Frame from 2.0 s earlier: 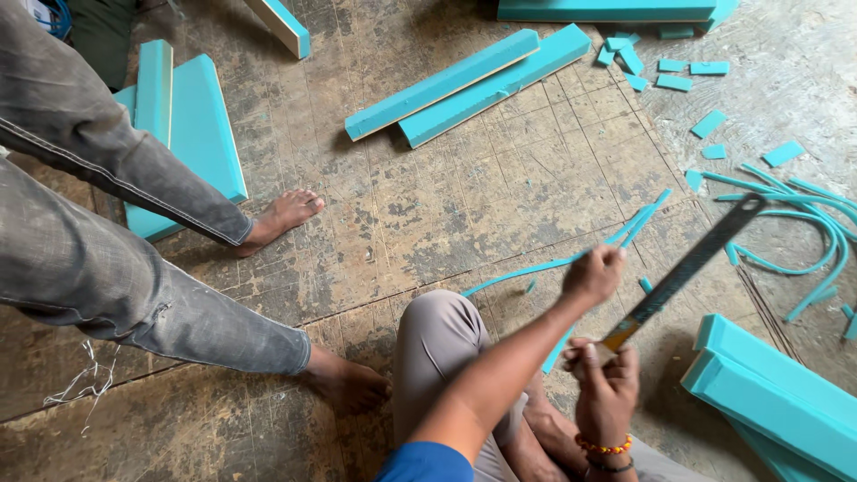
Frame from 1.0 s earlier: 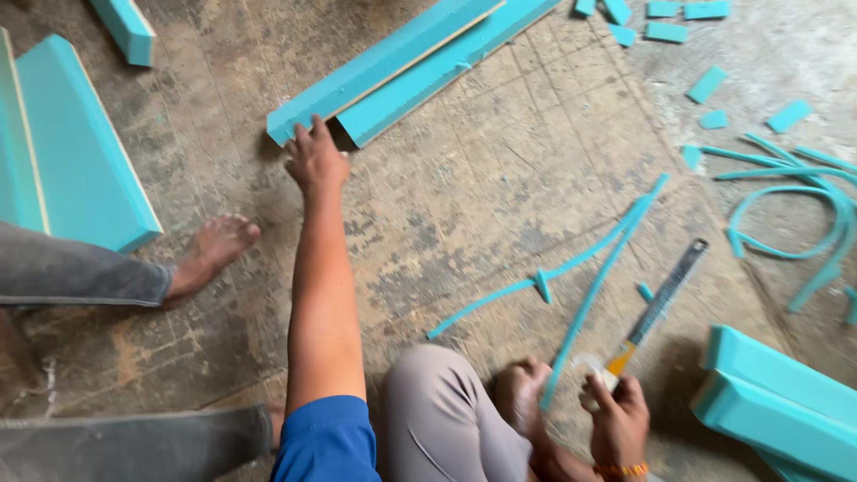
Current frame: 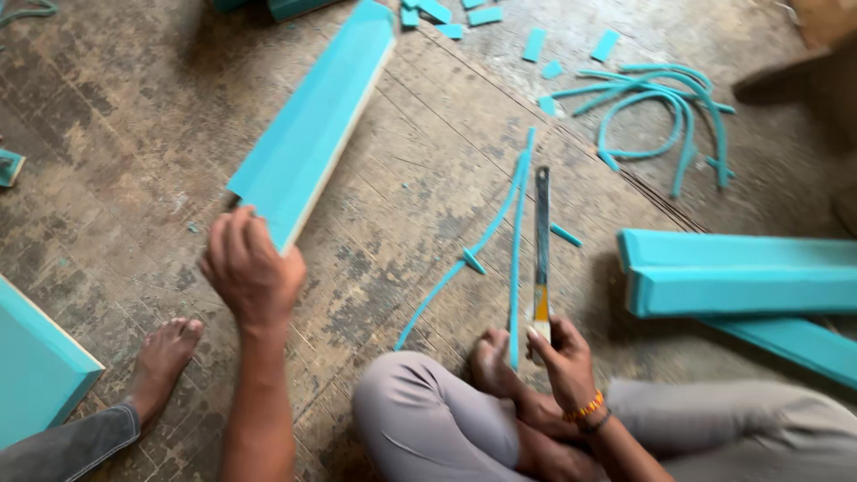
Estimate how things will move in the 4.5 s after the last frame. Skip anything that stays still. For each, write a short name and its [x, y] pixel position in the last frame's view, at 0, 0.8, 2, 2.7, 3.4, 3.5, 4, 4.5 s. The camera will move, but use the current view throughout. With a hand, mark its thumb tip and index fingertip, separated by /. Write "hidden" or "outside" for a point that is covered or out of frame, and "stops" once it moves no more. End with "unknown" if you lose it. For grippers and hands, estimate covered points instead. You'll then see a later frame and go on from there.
hacksaw blade knife with yellow band and taped handle: [542, 257] [499, 317] [555, 226] [490, 175] [486, 180] [481, 169] [481, 166] [486, 179]
long wooden plank padded with turquoise foam: [315, 127] [502, 232] [517, 281] [520, 280] [514, 273] stops
left hand: [272, 249]/[259, 225] [485, 319]/[456, 286] [540, 384]/[506, 357] stops
right hand: [532, 332]/[533, 321] [530, 355]/[525, 347] [542, 297]/[559, 266] [496, 223]/[509, 201] [493, 229]/[505, 204] [490, 220]/[502, 195] [491, 214]/[501, 191] [499, 223]/[506, 200]

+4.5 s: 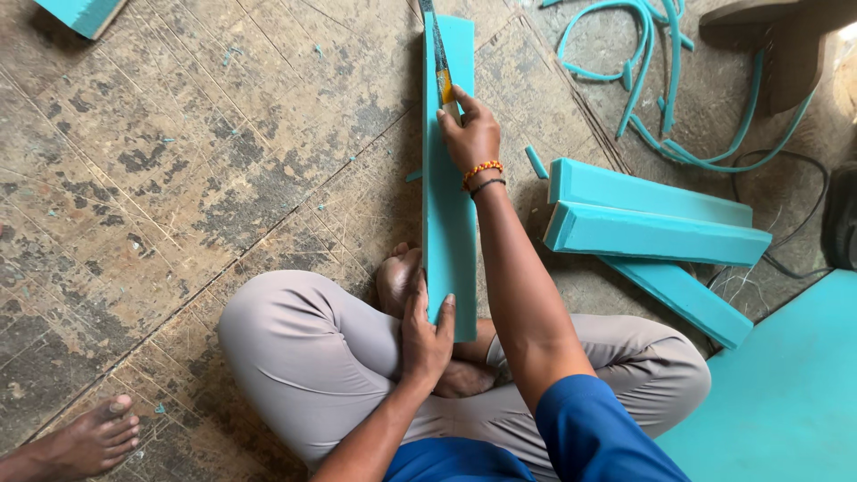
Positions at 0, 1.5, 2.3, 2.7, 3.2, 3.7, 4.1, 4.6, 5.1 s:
hacksaw blade knife with yellow band and taped handle: [439, 54] [440, 149] [449, 103] [453, 131] [453, 144] [451, 167] [452, 187] [456, 214] [457, 280]
long wooden plank padded with turquoise foam: [449, 181] [455, 181] [459, 152] [462, 153] [465, 151] [465, 149] [467, 153] stops
left hand: [451, 297]/[424, 269] [447, 296]/[425, 268] [421, 246]/[452, 243] [421, 244]/[454, 241] [424, 240]/[455, 237] [425, 232]/[456, 230] [427, 226]/[456, 226] [424, 224]/[456, 224] [405, 221]/[449, 208]
right hand: [442, 116]/[457, 89] [447, 215]/[463, 185] [454, 169]/[471, 144] [456, 201]/[472, 176] [459, 220]/[476, 193] [460, 249]/[476, 220] [461, 271]/[476, 241] [460, 305]/[476, 272] [462, 356]/[479, 322]

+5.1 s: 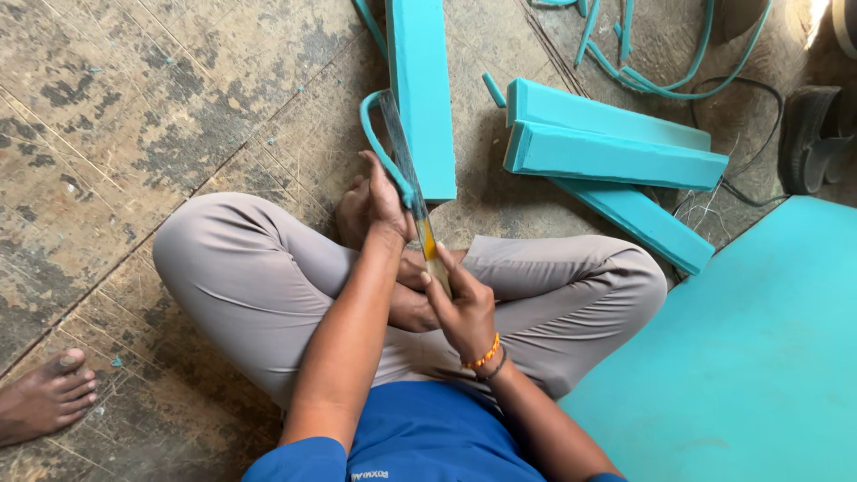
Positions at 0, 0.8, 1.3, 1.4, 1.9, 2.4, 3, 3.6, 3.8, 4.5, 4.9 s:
hacksaw blade knife with yellow band and taped handle: [414, 191] [560, 73] [530, 63] [512, 66] [511, 72] [440, 64] [273, 40] [286, 68] [298, 106] [302, 92] outside
long wooden plank padded with turquoise foam: [422, 74] [388, 29] outside outside outside [441, 56] [418, 74] [418, 69] [416, 73] [420, 59] [411, 47]
left hand: [361, 149]/[407, 136] [282, 161]/[357, 103] [196, 126]/[228, 58] [223, 83]/[198, 37] [218, 5]/outside [232, 56]/[280, 6] [241, 89]/[269, 57] [246, 81]/[276, 54] [245, 77]/[273, 50] [186, 109]/[260, 37] [306, 74]/outside
right hand: [426, 267]/[440, 233] [530, 178]/[556, 148] [514, 181]/[523, 149] [506, 184]/[514, 152] [503, 190]/[514, 154] [444, 190]/[456, 147] [322, 171]/[330, 119] [337, 196]/[344, 145] [347, 221]/[352, 170] [379, 212]/[377, 161] [516, 72]/[520, 71]

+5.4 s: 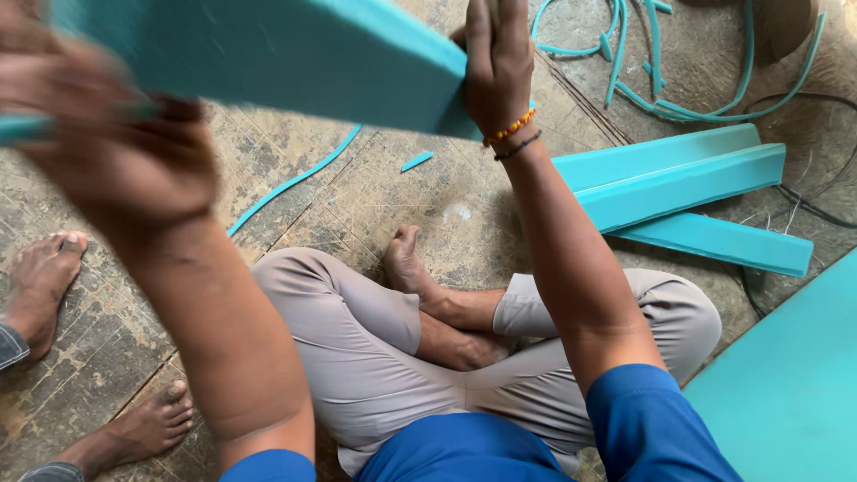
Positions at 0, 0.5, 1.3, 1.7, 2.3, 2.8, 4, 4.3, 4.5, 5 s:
hacksaw blade knife with yellow band and taped handle: [519, 42] [508, 28] [487, 77] [480, 57] [470, 79] [465, 91] [459, 108] [463, 143] [456, 116] [457, 112]
long wooden plank padded with turquoise foam: [308, 56] [449, 97] [467, 184] [470, 185] [463, 176] [458, 179] [462, 180] [465, 170] [459, 141] [463, 144]
left hand: [131, 107]/[88, 25] [404, 130]/[429, 120] [439, 195]/[479, 212] [441, 201]/[471, 215] [437, 197]/[467, 211] [432, 200]/[465, 214] [434, 200]/[468, 211] [431, 186]/[470, 198] [417, 175]/[458, 181] [433, 208]/[472, 215]
right hand: [480, 9]/[478, 7] [496, 76]/[486, 81] [481, 134]/[496, 115] [473, 112]/[489, 93] [466, 134]/[483, 110] [464, 147]/[479, 124] [458, 170]/[474, 147] [462, 205]/[478, 181] [464, 170]/[477, 146] [471, 163]/[484, 139]

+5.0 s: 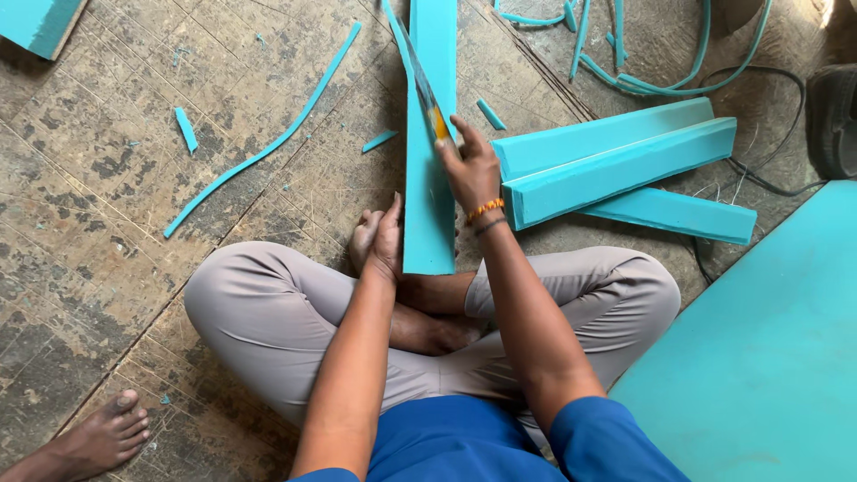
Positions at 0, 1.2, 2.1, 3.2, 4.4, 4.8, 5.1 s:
hacksaw blade knife with yellow band and taped handle: [424, 87] [416, 109] [418, 107] [426, 201] [474, 113] [415, 96] [400, 115]
long wooden plank padded with turquoise foam: [431, 123] [434, 129] [436, 105] [436, 111] [423, 105] [418, 85] [411, 69]
left hand: [399, 193]/[441, 201] [407, 195]/[439, 195] [407, 190]/[445, 185] [410, 176]/[440, 179] [360, 175]/[410, 168] [289, 160]/[310, 136] [262, 124]/[283, 117]
right hand: [440, 144]/[453, 118] [431, 171]/[438, 155] [433, 169]/[445, 149] [441, 270]/[451, 241] [482, 216]/[504, 176] [444, 191]/[455, 156] [431, 199]/[440, 166]

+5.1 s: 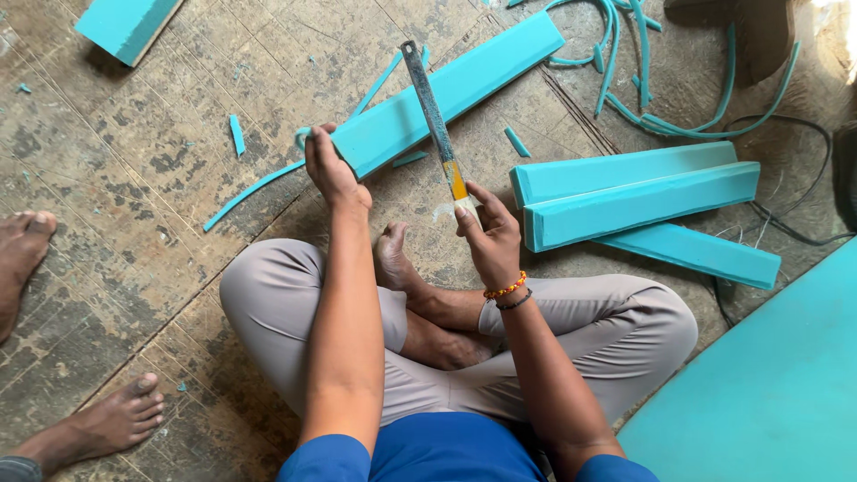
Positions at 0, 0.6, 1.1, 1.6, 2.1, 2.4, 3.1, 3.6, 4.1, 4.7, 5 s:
hacksaw blade knife with yellow band and taped handle: [438, 131] [369, 135] [333, 113] [328, 120] [338, 136] [338, 129] [460, 116] [497, 100] [509, 112] [432, 143] [301, 205]
long wooden plank padded with turquoise foam: [449, 94] [449, 85] [441, 87] [440, 90] [444, 91] [444, 89] [456, 85] [612, 122] [651, 207] stops
left hand: [310, 131]/[328, 127] [327, 132]/[344, 118] [310, 128]/[321, 119] [303, 133]/[318, 124] [305, 129]/[324, 119] [300, 126]/[336, 118] [355, 125]/[348, 119] [512, 126]/[505, 106] [478, 139]/[462, 109] [119, 67]/[29, 8] unknown
right hand: [459, 210]/[469, 181] [406, 214]/[411, 182] [376, 191]/[379, 160] [371, 190]/[372, 158] [382, 208]/[385, 176] [392, 208]/[393, 178] [476, 211]/[495, 173] [513, 229]/[540, 191] [518, 219]/[542, 180] [429, 216]/[433, 207] [386, 208]/[373, 198]

